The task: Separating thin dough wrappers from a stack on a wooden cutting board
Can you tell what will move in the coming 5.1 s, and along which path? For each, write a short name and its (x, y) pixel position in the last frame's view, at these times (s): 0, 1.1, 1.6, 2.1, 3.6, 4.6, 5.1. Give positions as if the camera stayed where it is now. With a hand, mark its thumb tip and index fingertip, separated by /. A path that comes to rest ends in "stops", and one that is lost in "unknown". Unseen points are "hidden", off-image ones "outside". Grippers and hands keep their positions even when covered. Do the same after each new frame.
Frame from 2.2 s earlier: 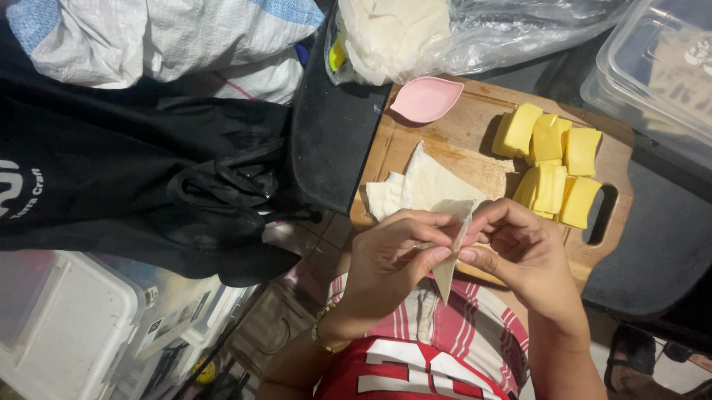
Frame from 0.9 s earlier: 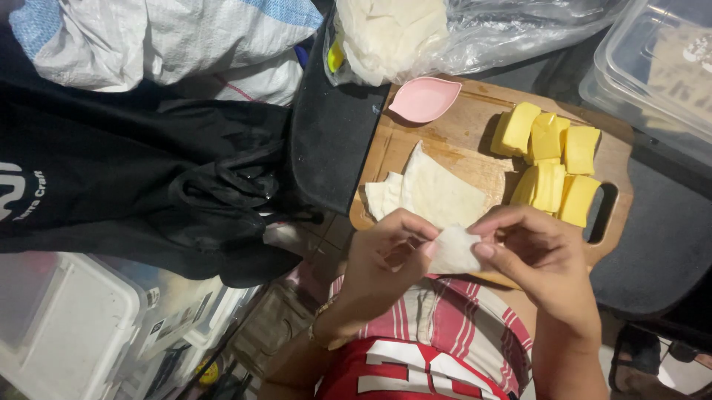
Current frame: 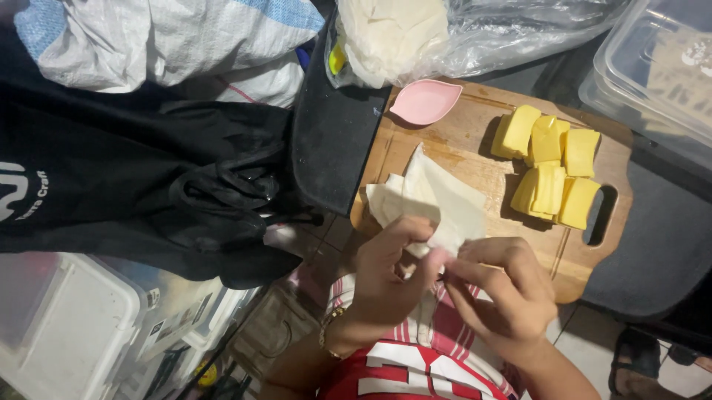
thin dough wrapper: (441, 253) (456, 261) (451, 250) (445, 262) (445, 256) (443, 230) (450, 225)
thin dough wrapper: (436, 256) (454, 265) (449, 255) (434, 271) (422, 273) (438, 236) (443, 234)
left hand: (442, 250)/(434, 252) (443, 257)/(447, 267) (447, 265)/(437, 267) (435, 247)/(435, 250) (438, 257)/(446, 234) (428, 239)/(434, 232) (433, 248)/(445, 223)
right hand: (442, 267)/(454, 262) (468, 261)/(471, 261) (450, 269)/(463, 246) (463, 276)/(486, 256) (471, 291)/(460, 275) (461, 264)/(457, 258) (460, 223)/(482, 222)

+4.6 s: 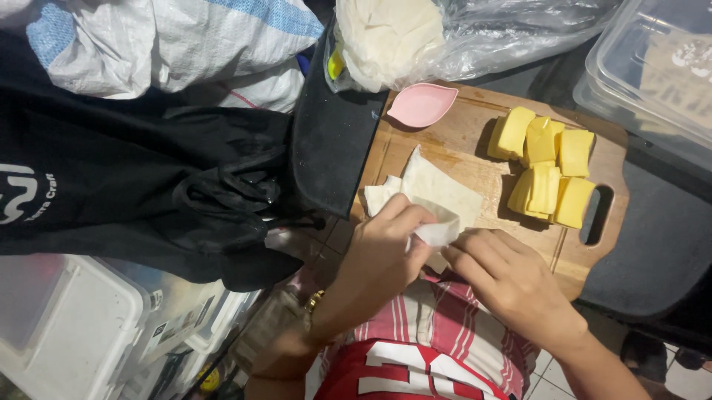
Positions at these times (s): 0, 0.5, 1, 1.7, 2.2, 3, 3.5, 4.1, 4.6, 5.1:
thin dough wrapper: (438, 229) (445, 223) (438, 228) (442, 207) (435, 229) (430, 229) (489, 196) (495, 182) (444, 71) (372, 12)
thin dough wrapper: (434, 234) (438, 232) (431, 235) (426, 223) (428, 236) (425, 235) (427, 216) (395, 222) (370, 239) (365, 245)
left hand: (424, 238)/(429, 230) (429, 246)/(440, 222) (409, 223)/(418, 203) (397, 204)/(403, 212) (454, 263)/(434, 201) (435, 240)/(433, 219) (410, 213)/(424, 220) (358, 221)/(374, 215) (350, 228)/(365, 218) (347, 232)/(363, 225)
right hand: (457, 261)/(453, 256) (456, 221)/(476, 220) (459, 216)/(458, 215) (465, 200)/(475, 199) (437, 223)/(439, 219) (434, 219)/(431, 215) (522, 176)/(520, 177) (549, 143)/(551, 155) (461, 30)/(466, 20) (393, 27)/outside

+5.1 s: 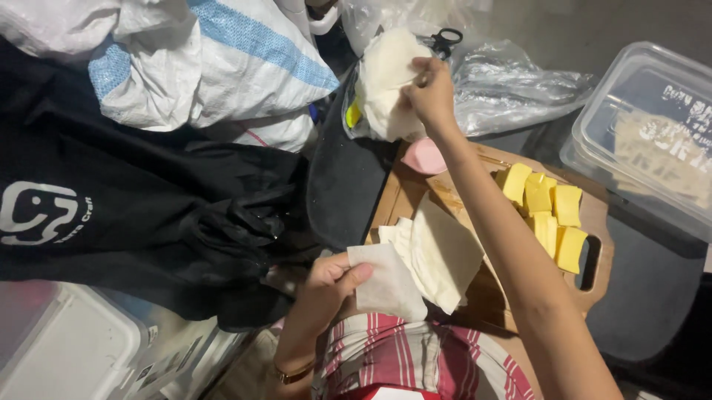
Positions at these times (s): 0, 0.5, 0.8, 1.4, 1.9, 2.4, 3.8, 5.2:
thin dough wrapper: (394, 76) (405, 85) (405, 85) (405, 85) (405, 85) hidden hidden hidden
thin dough wrapper: (386, 281) (390, 284) (416, 267) (429, 281) (409, 243) (398, 48) (410, 90) (410, 90)
stack of dough wrappers: (445, 251) (445, 251) (445, 251) (445, 251) (445, 251) (445, 251) (445, 251) (467, 256)
left hand: (369, 268)/(383, 261) (383, 258)/(397, 240) (384, 241)/(392, 223) (431, 273)/(435, 233) (382, 235)/(387, 241) (337, 236)/(333, 214) (397, 250)/(397, 234) (418, 246)/(422, 232)
right hand: (411, 88)/(414, 64) (417, 256)/(389, 245) (450, 267)/(449, 265) (439, 271)/(440, 259) (446, 229)/(442, 228) (430, 47)/(415, 26) (411, 173)/(416, 151) (491, 291)/(480, 285)

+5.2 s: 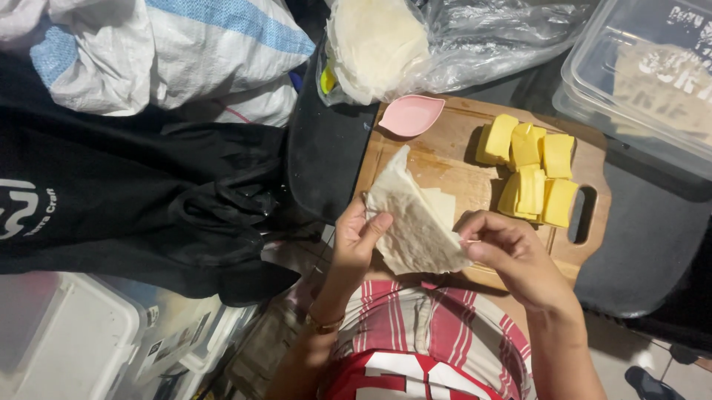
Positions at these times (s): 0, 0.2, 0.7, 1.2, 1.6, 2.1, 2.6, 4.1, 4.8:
stack of dough wrappers: (412, 220) (408, 224) (399, 222) (414, 204) (422, 210) (424, 205) (424, 207) (425, 230) (398, 230)
thin dough wrapper: hidden hidden hidden hidden hidden hidden hidden (426, 212) (500, 194)
left hand: (392, 213)/(396, 199) (388, 216)/(391, 203) (383, 216)/(387, 204) (408, 230)/(403, 208) (407, 247)/(412, 220) (413, 243)/(414, 222) (411, 246)/(414, 226) (423, 222)/(412, 228) (377, 224)/(375, 228)
right hand: (467, 253)/(458, 249) (460, 256)/(454, 255) (454, 252)/(445, 253) (414, 237)/(413, 233) (433, 233)/(434, 234) (420, 243)/(423, 233) (435, 244)/(435, 239) (451, 233)/(438, 244) (533, 186)/(529, 174)

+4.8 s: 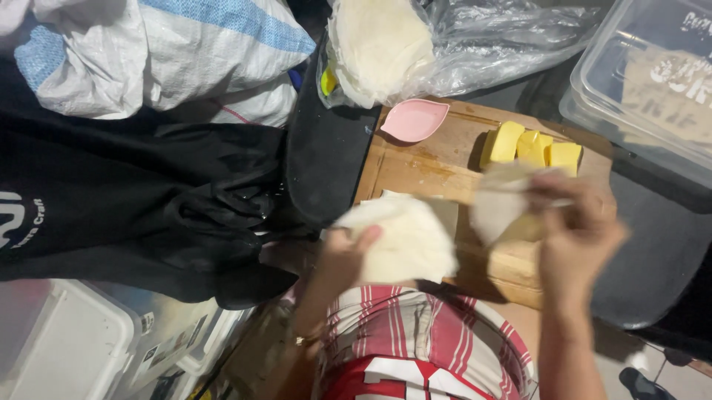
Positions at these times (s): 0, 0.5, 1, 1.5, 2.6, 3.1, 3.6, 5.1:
stack of dough wrappers: (400, 240) (349, 228) (327, 229) (391, 222) (436, 226) (429, 237) (427, 256) (392, 304)
thin dough wrapper: (506, 203) (395, 78) (381, 45) stops
thin dough wrapper: hidden hidden hidden hidden (444, 230) (442, 227) (435, 228) (420, 235)
left hand: (377, 230)/(375, 234) (334, 225)/(332, 210) (312, 225)/(315, 213) (389, 216)/(387, 215) (409, 256)/(416, 223) (414, 273)/(421, 253) (402, 253)/(408, 235) (361, 268)/(355, 276)
right hand: (540, 196)/(537, 185) (419, 76)/outside (388, 17)/outside (371, 285)/(382, 274) (460, 214)/(457, 216) (434, 232)/(441, 232) (453, 225)/(454, 222) (419, 184)/(418, 197)

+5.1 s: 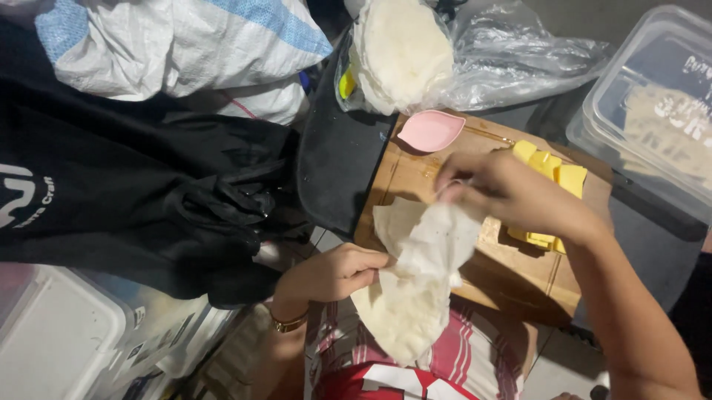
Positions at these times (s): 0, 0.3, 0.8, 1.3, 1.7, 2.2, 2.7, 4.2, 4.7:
stack of dough wrappers: (403, 309) (376, 290) (355, 305) (353, 297) (371, 242) (421, 265) (411, 283) (439, 273) (441, 254)
thin dough wrapper: (438, 242) (422, 230) (497, 154) (410, 44) (404, 62) stops
left hand: (373, 271)/(367, 279) (375, 274)/(380, 255) (371, 283)/(386, 256) (361, 274)/(367, 258) (344, 214)/(350, 222) (407, 248)/(415, 248) (400, 245)/(400, 274) (424, 253)/(420, 266) (429, 240)/(417, 260)
right hand: (444, 192)/(440, 205) (421, 259)/(432, 256) (482, 141)/(477, 145) (415, 24)/outside (403, 152)/(390, 150) (430, 249)/(434, 226) (433, 306)/(424, 294) (438, 306)/(419, 299) (429, 308)/(420, 275)

